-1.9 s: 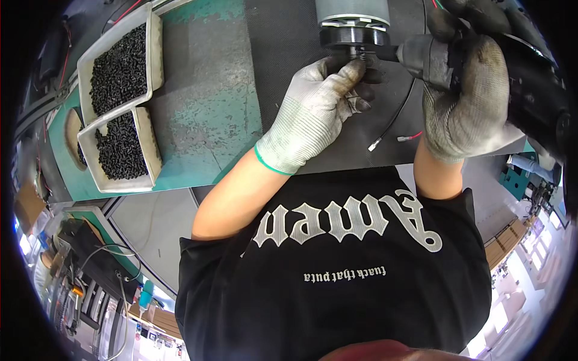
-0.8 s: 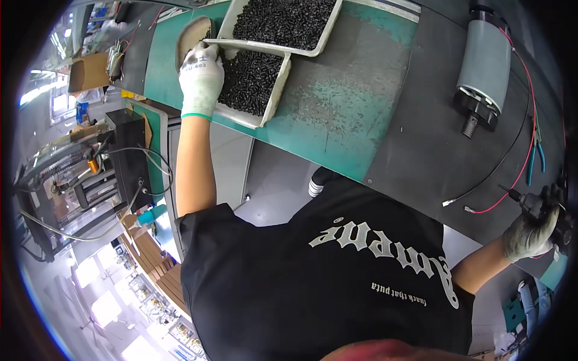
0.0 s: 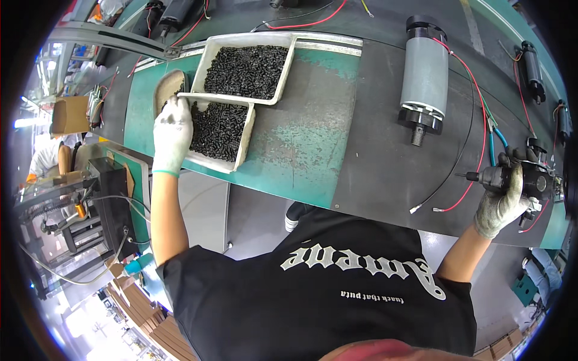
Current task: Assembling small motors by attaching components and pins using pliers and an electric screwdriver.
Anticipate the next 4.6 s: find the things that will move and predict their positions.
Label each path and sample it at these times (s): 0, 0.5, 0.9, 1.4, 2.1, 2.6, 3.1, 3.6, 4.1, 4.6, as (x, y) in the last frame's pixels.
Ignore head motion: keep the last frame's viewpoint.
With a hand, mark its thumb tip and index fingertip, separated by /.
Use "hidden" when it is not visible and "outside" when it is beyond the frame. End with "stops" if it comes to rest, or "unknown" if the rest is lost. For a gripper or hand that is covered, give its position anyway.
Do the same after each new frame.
black and grey power screwdriver: (517, 180) (516, 201) (505, 198) (495, 181) (486, 142) (474, 134) (556, 164) hidden hidden hidden
blue-handled pliers: (494, 135) (494, 135) (494, 135) (494, 135) (494, 135) (494, 135) (494, 135) (494, 135) (494, 135) (508, 143)
grey cylindrical motor with wires: (424, 77) (424, 77) (424, 77) (424, 77) (427, 100) (426, 98) (428, 82) stops
left hand: (181, 112)/(182, 104) (421, 156)/(433, 159) (436, 170)/(438, 167) (420, 164)/(424, 173) (413, 133)/(423, 137) (415, 132)/(425, 137) (426, 139)/(416, 139) (211, 99)/(202, 97) (183, 82)/(180, 79) (164, 81)/(165, 78)
right hand: (516, 167)/(525, 153) (547, 217)/(556, 186) (537, 209)/(547, 171) (533, 174)/(534, 140) (507, 135)/(505, 105) (475, 114)/(497, 95) unknown

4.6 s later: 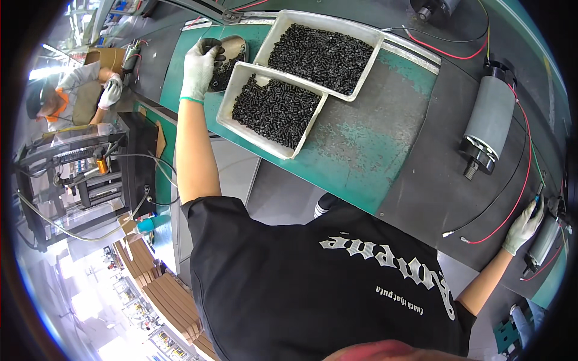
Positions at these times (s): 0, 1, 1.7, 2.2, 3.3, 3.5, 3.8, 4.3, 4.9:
blue-handled pliers: (538, 200) (546, 242) (536, 119) (558, 252) (529, 184) (526, 194) stops
grey cylindrical motor with wires: (489, 117) (489, 117) (486, 111) (514, 172) (503, 207) (490, 198) (504, 206) (530, 190) (557, 104)
left hand: (219, 47)/(221, 43) (517, 163)/(524, 130) (508, 68)/(476, 55) (518, 240)/(559, 136) (497, 260)/(535, 220) (494, 261)/(531, 225) (482, 264)/(543, 210) (517, 220)/(561, 156) (364, 214)/(382, 198)
right hand: (534, 202)/(542, 197) (528, 225)/(552, 189) (535, 120)/(528, 115) (544, 249)/(564, 201) (518, 202)/(534, 185) (476, 229)/(514, 194) (491, 267)/(538, 232) (498, 230)/(542, 190) unknown

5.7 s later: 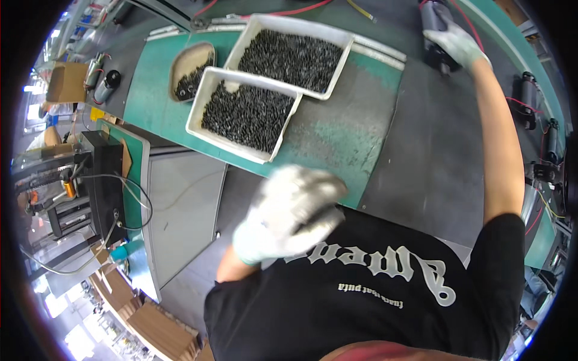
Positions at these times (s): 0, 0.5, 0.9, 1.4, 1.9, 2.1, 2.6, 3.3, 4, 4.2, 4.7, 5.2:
black and grey power screwdriver: (542, 173) (542, 173) (543, 171) (542, 217) (527, 226) (519, 228) (510, 222) (500, 217) (505, 223) (505, 225) (502, 220) (502, 215)
grey cylindrical motor with wires: (439, 34) (453, 120) (453, 131) (453, 131) (453, 131) (453, 131) (453, 131) (453, 131) (463, 164) (460, 163) (465, 164) (466, 163)
small black screw: hidden hidden hidden hidden (466, 180) (466, 190) (460, 192) (446, 196) (458, 204) (461, 199) hidden hidden
left hand: (325, 206)/(336, 187) (298, 50)/(292, 32) (286, 47)/(287, 31) (301, 43)/(297, 35) (461, 168)/(468, 177) (460, 180)/(462, 185) (454, 187)/(454, 191) (431, 183)/(430, 199) (447, 196)/(444, 193) (451, 194)/(447, 189) (453, 201)/(448, 200) (451, 201)/(447, 202)
right hand: (430, 36)/(436, 22) (462, 162)/(470, 135) (543, 169)/(548, 161) (551, 224)/(562, 195) (539, 236)/(550, 210) (533, 240)/(546, 216) (521, 230)/(534, 210) (511, 218)/(526, 205) (508, 222)/(526, 217) (506, 221)/(523, 217) (501, 203)/(523, 198) (518, 218)/(517, 194)

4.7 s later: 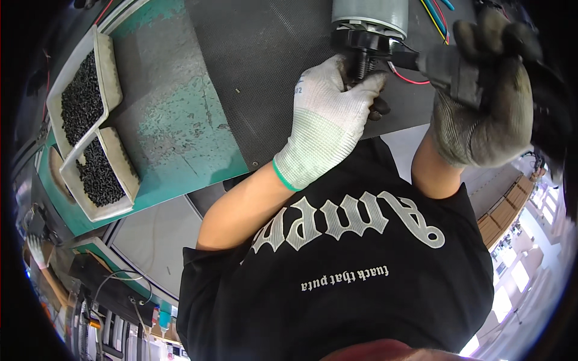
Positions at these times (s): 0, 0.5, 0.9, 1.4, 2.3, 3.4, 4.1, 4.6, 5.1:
black and grey power screwdriver: (488, 81) (476, 75) (524, 70) (498, 50) (524, 83) (510, 88) (479, 67) hidden hidden
grey cylindrical motor with wires: (369, 14) (369, 12) outside outside outside (346, 6) (346, 16) outside outside
left hand: (381, 77)/(375, 78) (379, 79)/(374, 82) (360, 53)/(371, 62) (137, 124)/(136, 125) (102, 164)/(100, 142) (338, 58)/(356, 57) (336, 61)/(366, 59) (337, 64)/(354, 66) (344, 64)/(342, 59)
right hand: (473, 53)/(511, 37) (521, 79)/(498, 31) unknown

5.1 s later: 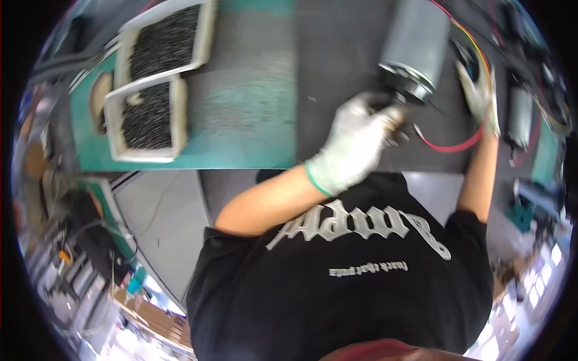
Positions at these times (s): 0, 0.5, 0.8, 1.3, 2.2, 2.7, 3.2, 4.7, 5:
blue-handled pliers: (464, 56) (496, 92) (492, 96) (493, 92) (525, 103) (512, 86) (497, 83) (537, 133) (545, 160)
grey cylindrical motor with wires: (415, 45) (415, 45) (415, 45) (415, 45) (415, 45) (415, 45) (415, 45) (489, 109) (483, 124)
small black retaining ring: hidden hidden hidden hidden (458, 38) (449, 28) (441, 27) (493, 99) hidden
left hand: (399, 109)/(397, 105) (104, 107)/(98, 108) (112, 99)/(106, 98) (93, 104)/(99, 100) (436, 15)/(457, 22) (432, 18)/(452, 25) (431, 10)/(447, 19) (478, 170)/(531, 66) (470, 180)/(519, 111)
right hand: (465, 63)/(483, 49) (492, 91)/(499, 90) (489, 94)/(495, 90) (486, 90)/(492, 87) (485, 106)/(509, 64) (485, 98)/(504, 55) (483, 98)/(501, 56) (548, 173)/(546, 103) (552, 177)/(558, 119)

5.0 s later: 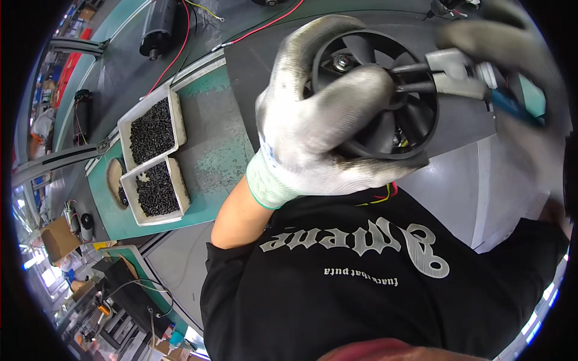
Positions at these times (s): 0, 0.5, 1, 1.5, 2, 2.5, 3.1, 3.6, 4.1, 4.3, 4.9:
black and grey power screwdriver: outside outside outside outside outside outside (421, 70) (428, 41) (408, 100) (407, 92) (404, 53)
blue-handled pliers: (465, 77) (415, 48) (415, 48) (415, 48) (415, 48) (415, 48) (415, 48) (415, 48) hidden hidden hidden
grey cylindrical motor with wires: (376, 95) (366, 67) outside outside outside outside hidden hidden hidden hidden hidden
grey cylindrical motor with wires: (235, 4) (235, 4) (235, 4) outside (276, 41) (289, 46) (289, 46) (289, 46) (289, 46) (289, 46) (294, 55)
small black screw: hidden hidden hidden hidden hidden hidden hidden (258, 97) (316, 123) (331, 130) (318, 89)
left hand: (390, 152)/(367, 62) (416, 142)/(382, 19) (242, 182)/(243, 210) (152, 167)/(152, 185) (141, 132)/(132, 122) (142, 134)/(136, 123) (147, 135)/(153, 110) (234, 105)/(263, 79) (316, 135)/(326, 137) (320, 128)/(331, 135) (302, 94)/(309, 90)
right hand: (485, 86)/(444, 21) (380, 126)/(360, 64) outside outside (269, 48)/(285, 19) outside (481, 66)/outside (459, 80)/(430, 5) (433, 80)/(419, 23) (434, 85)/(423, 37) (424, 32)/(404, 7)

